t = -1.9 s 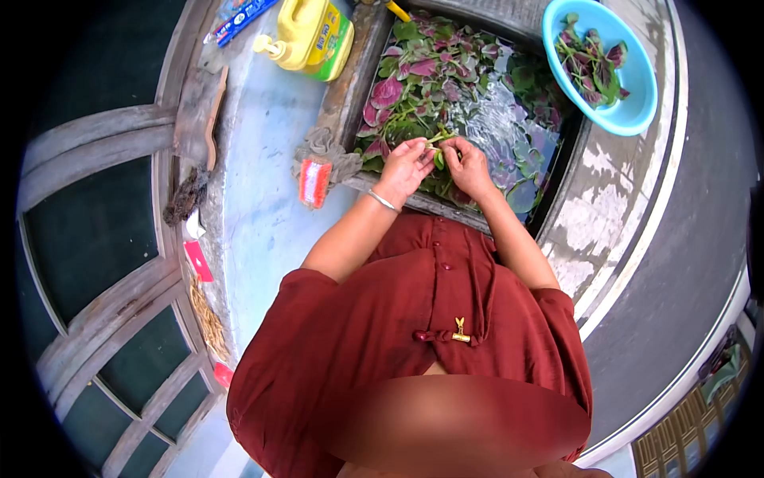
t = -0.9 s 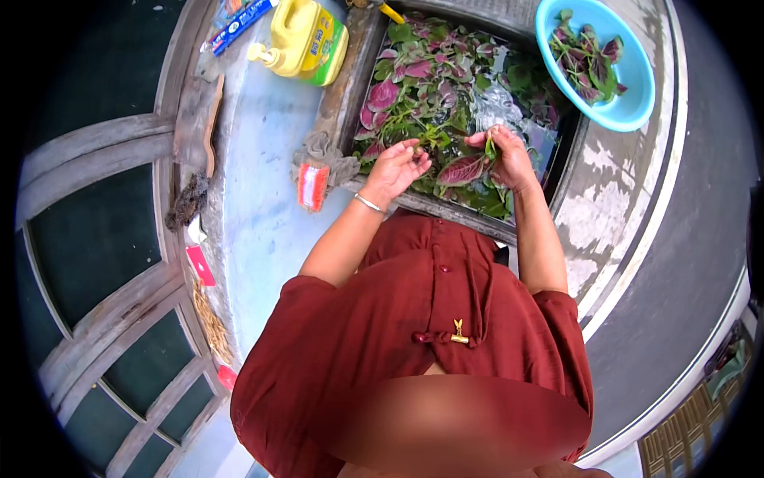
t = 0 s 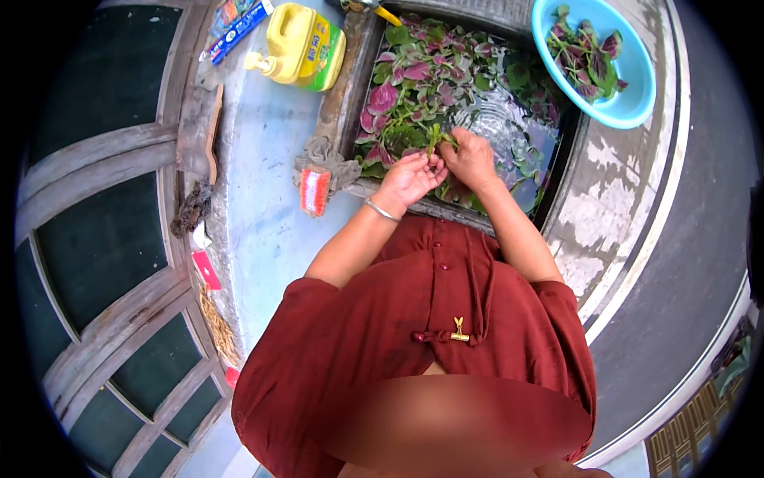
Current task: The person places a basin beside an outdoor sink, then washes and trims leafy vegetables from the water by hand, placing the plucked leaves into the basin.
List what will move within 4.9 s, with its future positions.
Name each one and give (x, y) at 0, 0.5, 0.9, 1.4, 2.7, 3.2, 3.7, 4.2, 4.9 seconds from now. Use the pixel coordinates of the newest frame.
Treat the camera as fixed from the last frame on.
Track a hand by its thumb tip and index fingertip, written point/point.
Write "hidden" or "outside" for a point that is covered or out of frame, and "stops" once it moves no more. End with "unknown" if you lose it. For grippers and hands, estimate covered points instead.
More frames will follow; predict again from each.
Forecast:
long amaranth stem with purple leaves: hidden hidden hidden hidden (488, 159) (475, 160) (450, 156) (450, 142) (452, 120)
small bunch of plucked amaranth leaves: (466, 177) (486, 174) (478, 173) (502, 111) (601, 74) stops
left hand: (424, 156)/(430, 150) (422, 154)/(431, 149) (421, 155)/(428, 152) (421, 156)/(423, 151) (453, 193)/(460, 187) (460, 164)/(457, 149) (445, 159)/(446, 161) (445, 157)/(446, 159) (444, 151)/(444, 147)
right hand: (443, 146)/(452, 144) (463, 120)/(463, 132) (448, 142)/(445, 134) (497, 93)/(501, 89) (491, 163)/(492, 155) (483, 165)/(487, 154) (467, 167)/(455, 149) (460, 169)/(460, 160) (464, 165)/(463, 148)

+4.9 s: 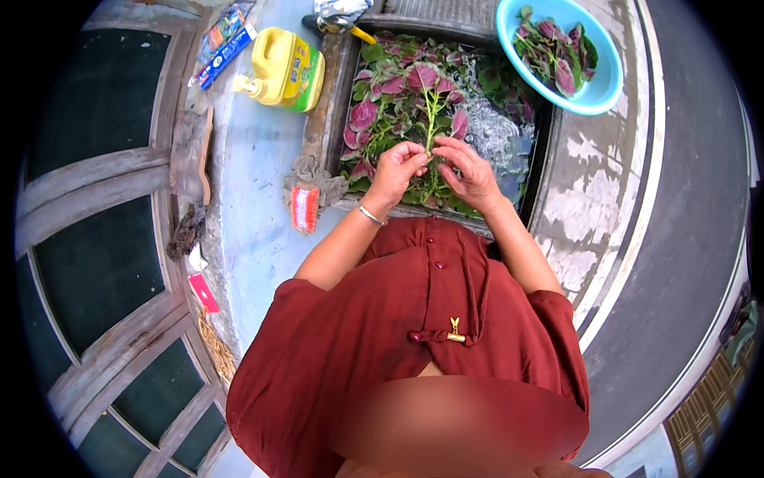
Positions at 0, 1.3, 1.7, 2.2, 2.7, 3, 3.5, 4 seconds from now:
long amaranth stem with purple leaves: (430, 125) (419, 142) (422, 148) (420, 148) (427, 159) (411, 168) (417, 158) (415, 156)
left hand: (425, 155)/(425, 152) (409, 169)/(417, 170) (411, 171)/(417, 173) (415, 182)/(418, 182) (419, 194)/(427, 190) (402, 160)/(424, 174) (419, 174)/(412, 180) (416, 176)/(407, 178)
right hand: (444, 166)/(442, 150) (427, 152)/(425, 150) (427, 160)/(429, 156) (454, 140)/(454, 134) (439, 155)/(445, 150) (432, 167)/(434, 163) (427, 162)/(430, 158) (426, 168)/(424, 156)

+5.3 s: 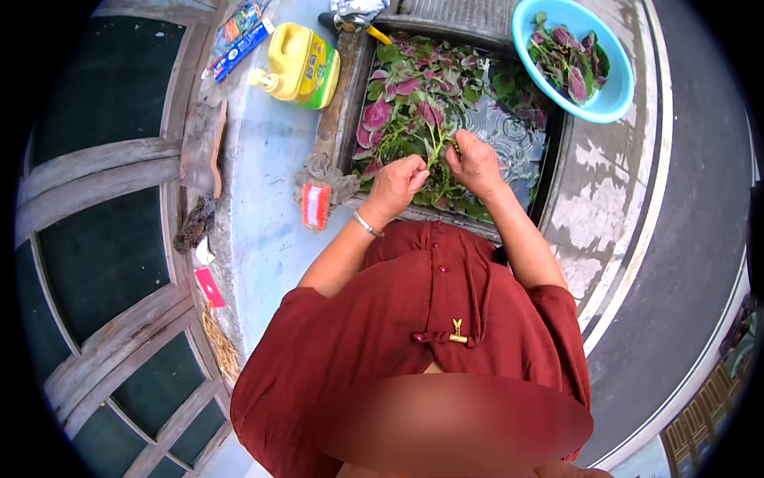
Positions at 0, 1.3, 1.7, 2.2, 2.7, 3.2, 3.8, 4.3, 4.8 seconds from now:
long amaranth stem with purple leaves: (433, 153) (428, 148) (435, 149) (433, 158) (432, 165) (429, 163) (424, 178) (442, 193) hidden
large bunch of plucked amaranth leaves: (457, 151) (483, 141) (461, 148) (484, 147) (465, 161) (473, 162) (442, 173) (490, 173) (512, 177)
left hand: (427, 173)/(421, 170) (421, 165)/(426, 174) (429, 167)/(434, 176) (422, 171)/(415, 171) (418, 174)/(416, 170) (413, 172)/(411, 170) (410, 182)/(407, 180) (427, 199)/(426, 195) (426, 157)/(431, 148)
right hand: (447, 150)/(455, 147) (471, 135)/(476, 129) (449, 145)/(454, 137) (485, 125)/(479, 127) (454, 162)/(450, 150) (462, 144)/(468, 142) (440, 180)/(443, 171) (492, 141)/(490, 151) (512, 150)/(512, 156)

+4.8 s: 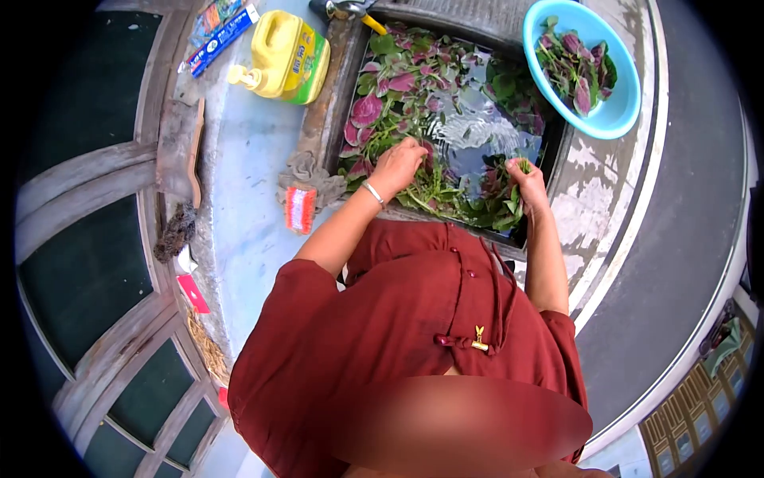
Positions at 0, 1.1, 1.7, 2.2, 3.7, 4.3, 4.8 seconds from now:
branching leafy amaranth stem: hidden hidden hidden (395, 143) (443, 149) (452, 147) (444, 155)
large bunch of plucked amaranth leaves: (507, 188) (464, 146) (480, 184) (479, 192) (470, 169) (466, 174) (610, 70)
left hand: (419, 161)/(424, 152) (440, 148)/(446, 150) (383, 142)/(380, 131) (393, 157)/(391, 143) (439, 148)/(435, 129) (450, 153)/(450, 147) (431, 148)/(431, 145)
right hand: (510, 160)/(508, 166) (453, 150)/(455, 138) (480, 156)/(481, 168) (479, 165)/(481, 177) (466, 156)/(467, 148) (459, 156)/(465, 153) (619, 75)/(625, 78)

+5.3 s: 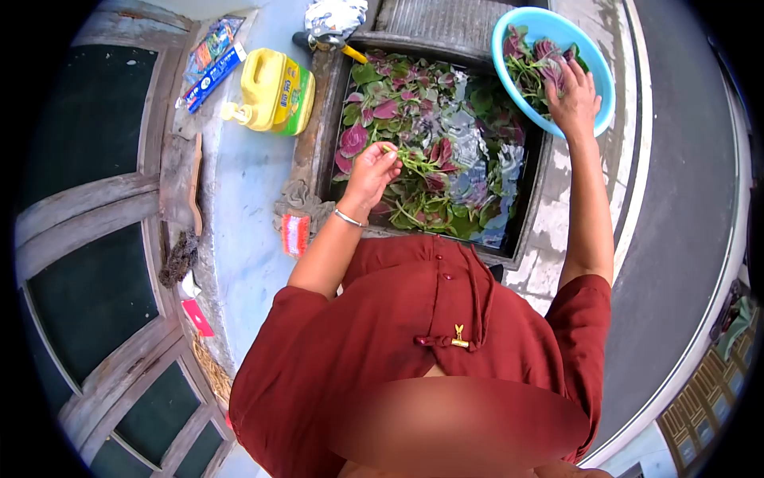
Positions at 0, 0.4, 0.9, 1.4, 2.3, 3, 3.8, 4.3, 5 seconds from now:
bunch of purple-green amaranth leaves: hidden hidden hidden hidden hidden (447, 179) (436, 185) stops
left hand: (394, 153)/(393, 149) (394, 153)/(394, 148) (399, 159)/(398, 153) (403, 167)/(409, 165) (396, 182)/(410, 181) (386, 163)/(387, 160) (405, 173)/(404, 165) (407, 171)/(408, 156) (400, 176)/(406, 164)
right hand: (550, 83)/(562, 61) (455, 147)/(447, 137) (437, 174)/(436, 168) (440, 171)/(445, 171) (413, 172)/(412, 166) (441, 162)/(441, 160) (426, 174)/(432, 166) (429, 171)/(432, 166) (424, 162)/(422, 151)

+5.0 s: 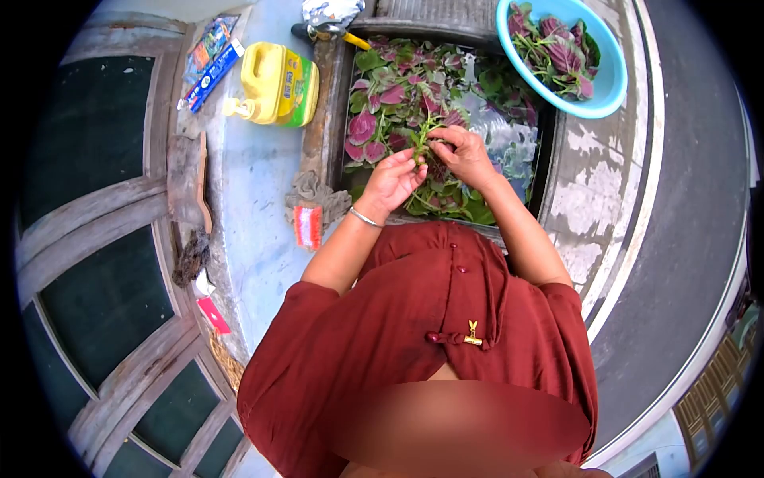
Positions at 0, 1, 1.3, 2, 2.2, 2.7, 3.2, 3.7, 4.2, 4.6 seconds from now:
branching leafy amaranth stem: (421, 140) (425, 136) (427, 138) (427, 138) (424, 140) (433, 145) (429, 153) (432, 157) (423, 160) (432, 163)
bunch of purple-green amaranth leaves: (444, 170) (457, 175) (453, 178) (449, 170) (452, 158) (456, 167) (469, 169) (459, 171) (475, 165) (461, 172)
left hand: (411, 161)/(417, 149) (416, 153)/(421, 142) (418, 153)/(422, 142) (426, 152)/(426, 148) (422, 153)/(424, 148) (427, 157)/(429, 152) (421, 162)/(415, 158) (429, 164)/(422, 157) (416, 162)/(412, 157) (417, 167)/(418, 161)
right hand: (435, 145)/(432, 134) (445, 141)/(440, 151) (441, 146)/(435, 154) (438, 156)/(441, 156) (451, 139)/(454, 134) (443, 150)/(447, 146) (461, 142)/(462, 132) (450, 149)/(458, 145) (473, 138)/(477, 136) (450, 162)/(448, 153)

